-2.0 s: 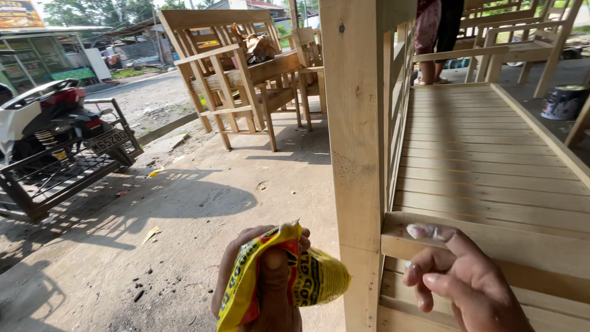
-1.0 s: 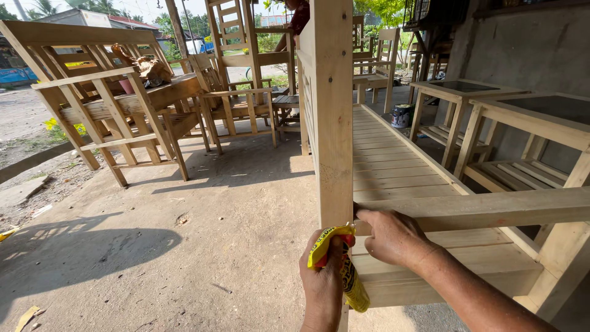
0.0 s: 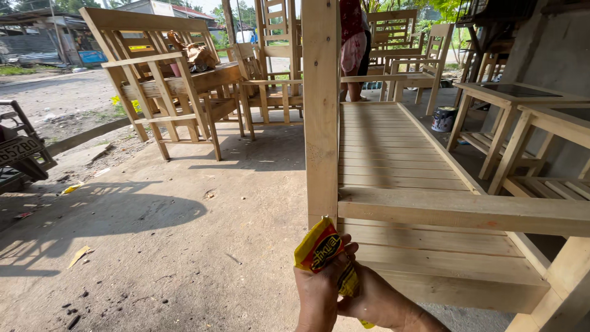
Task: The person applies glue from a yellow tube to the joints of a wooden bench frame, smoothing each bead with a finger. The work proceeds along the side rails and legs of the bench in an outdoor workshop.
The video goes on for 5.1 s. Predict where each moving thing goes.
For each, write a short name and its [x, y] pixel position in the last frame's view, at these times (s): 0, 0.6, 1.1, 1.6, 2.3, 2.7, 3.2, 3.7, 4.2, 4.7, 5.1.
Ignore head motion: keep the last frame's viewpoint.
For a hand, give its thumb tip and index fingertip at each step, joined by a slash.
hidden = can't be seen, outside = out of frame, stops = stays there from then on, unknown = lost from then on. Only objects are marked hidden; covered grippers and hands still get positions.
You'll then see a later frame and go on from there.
yellow wood glue pouch: [334, 264] [342, 266] [336, 265] [327, 263] [325, 262] [325, 261] [328, 261] [326, 263] [314, 264] stops
left hand: [345, 254]/[330, 226] [341, 231]/[350, 238] [334, 231]/[346, 234] [318, 228]/[327, 229] [319, 230]/[329, 237] [317, 229]/[322, 231] [320, 229]/[328, 235] [316, 231]/[324, 235] [303, 233]/[312, 234] stops
right hand: [331, 300]/[327, 271] [361, 231]/[351, 217] [359, 230]/[349, 221] [364, 192]/[351, 189] [350, 196]/[343, 191] [354, 190]/[346, 189] [363, 194]/[345, 194] [366, 205]/[343, 203] [361, 219]/[342, 201] [356, 230]/[340, 199] [360, 218]/[342, 199]

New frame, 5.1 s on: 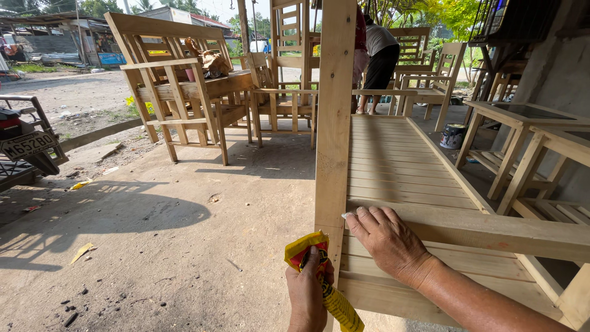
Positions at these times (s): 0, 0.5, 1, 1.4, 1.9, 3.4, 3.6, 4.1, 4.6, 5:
left hand: [313, 246]/[321, 247] [317, 246]/[326, 246] [313, 245]/[321, 247] [311, 246]/[319, 248] [315, 245]/[323, 246] [328, 249]/[334, 254] [330, 253]/[336, 257] [324, 251]/[332, 258] stops
right hand: [368, 231]/[351, 211] [370, 235]/[346, 219] [370, 238]/[351, 218] [363, 241]/[340, 219] [369, 243]/[347, 224] [367, 255]/[353, 237] [359, 261]/[347, 249] [365, 254]/[355, 233] [369, 256]/[340, 225] [370, 259]/[339, 230]

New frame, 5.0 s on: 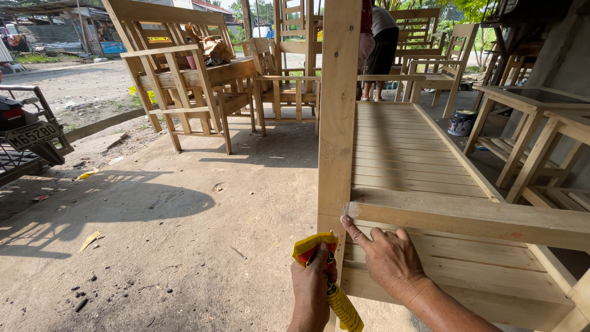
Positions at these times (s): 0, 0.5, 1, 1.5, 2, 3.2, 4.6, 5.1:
yellow wood glue pouch: [328, 279] [327, 280] [325, 281] [322, 280] [320, 281] [326, 280] [335, 296] [337, 302]
left hand: [324, 241]/[331, 245] [324, 243]/[331, 249] [321, 244]/[327, 248] [318, 243]/[326, 248] [317, 244]/[323, 248] [322, 244]/[329, 248] [338, 261]/[340, 265] [333, 265]/[336, 270]
right hand: [375, 249]/[342, 219] [380, 248]/[345, 219] [376, 248]/[353, 212] [366, 251]/[354, 209] [368, 245]/[363, 199] [377, 232]/[345, 204] [359, 269]/[351, 262] [364, 262]/[357, 256]

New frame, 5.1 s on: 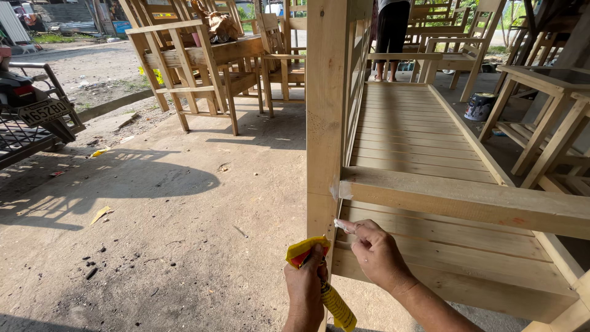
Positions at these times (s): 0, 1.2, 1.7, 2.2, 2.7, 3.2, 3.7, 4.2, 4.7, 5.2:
yellow wood glue pouch: [322, 281] [326, 288] [320, 285] [315, 290] [315, 297] [311, 299] [310, 302] [302, 302] [303, 304] [301, 311]
left hand: [319, 245]/[323, 250] [321, 253]/[324, 256] [315, 251]/[319, 254] [320, 256]/[321, 258] [318, 263]/[320, 264] [314, 265]/[315, 267] [312, 269]/[315, 270] [305, 269]/[308, 270] [306, 271]/[310, 272] [304, 278]/[307, 279]
right hand: [352, 243]/[345, 237] [366, 242]/[328, 232] [357, 253]/[327, 243] [340, 262]/[333, 259] [347, 272]/[340, 260] [343, 264]/[344, 239] [342, 272]/[342, 248] [342, 264]/[343, 240] [337, 275]/[339, 248] [353, 280]/[326, 257]

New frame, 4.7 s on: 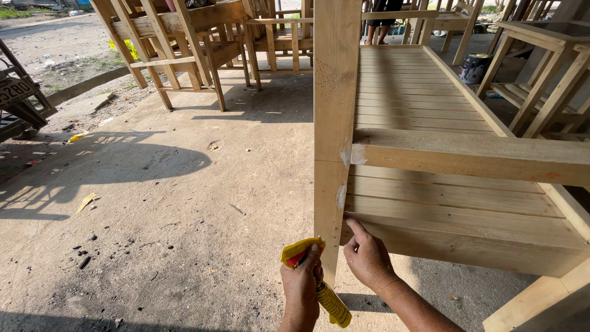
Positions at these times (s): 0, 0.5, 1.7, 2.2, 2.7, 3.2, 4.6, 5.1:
yellow wood glue pouch: [316, 279] [314, 286] [324, 293] [317, 289] [315, 287] stops
left hand: [317, 245]/[320, 246] [314, 252]/[317, 253] [326, 259]/[328, 260] [318, 256]/[321, 258] stops
right hand: [349, 246]/[349, 219] [366, 251]/[336, 228] [347, 273]/[338, 263] [362, 251]/[342, 235] [361, 248]/[333, 242] [365, 256]/[332, 247] [363, 270]/[340, 243] [366, 265]/[335, 242]

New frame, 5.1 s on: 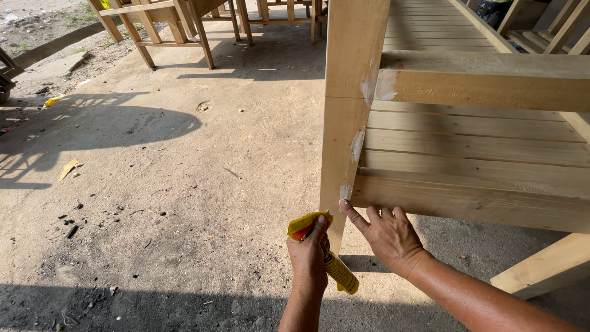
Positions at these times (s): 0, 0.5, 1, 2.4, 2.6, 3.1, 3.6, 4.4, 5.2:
yellow wood glue pouch: [323, 251] [324, 253] [322, 253] [343, 256] [343, 253] [335, 253] stops
left hand: [324, 216]/[327, 218] [325, 218]/[326, 220] [323, 218]/[325, 219] [345, 220]/[342, 222] [345, 217]/[343, 222] [337, 217]/[340, 222] stops
right hand: [380, 227]/[346, 202] [385, 230]/[344, 212] [381, 209]/[341, 195] [368, 237]/[361, 229] [370, 236]/[362, 226] [379, 200]/[366, 174] [378, 196]/[367, 166] [376, 214]/[360, 191] [371, 221]/[359, 200]

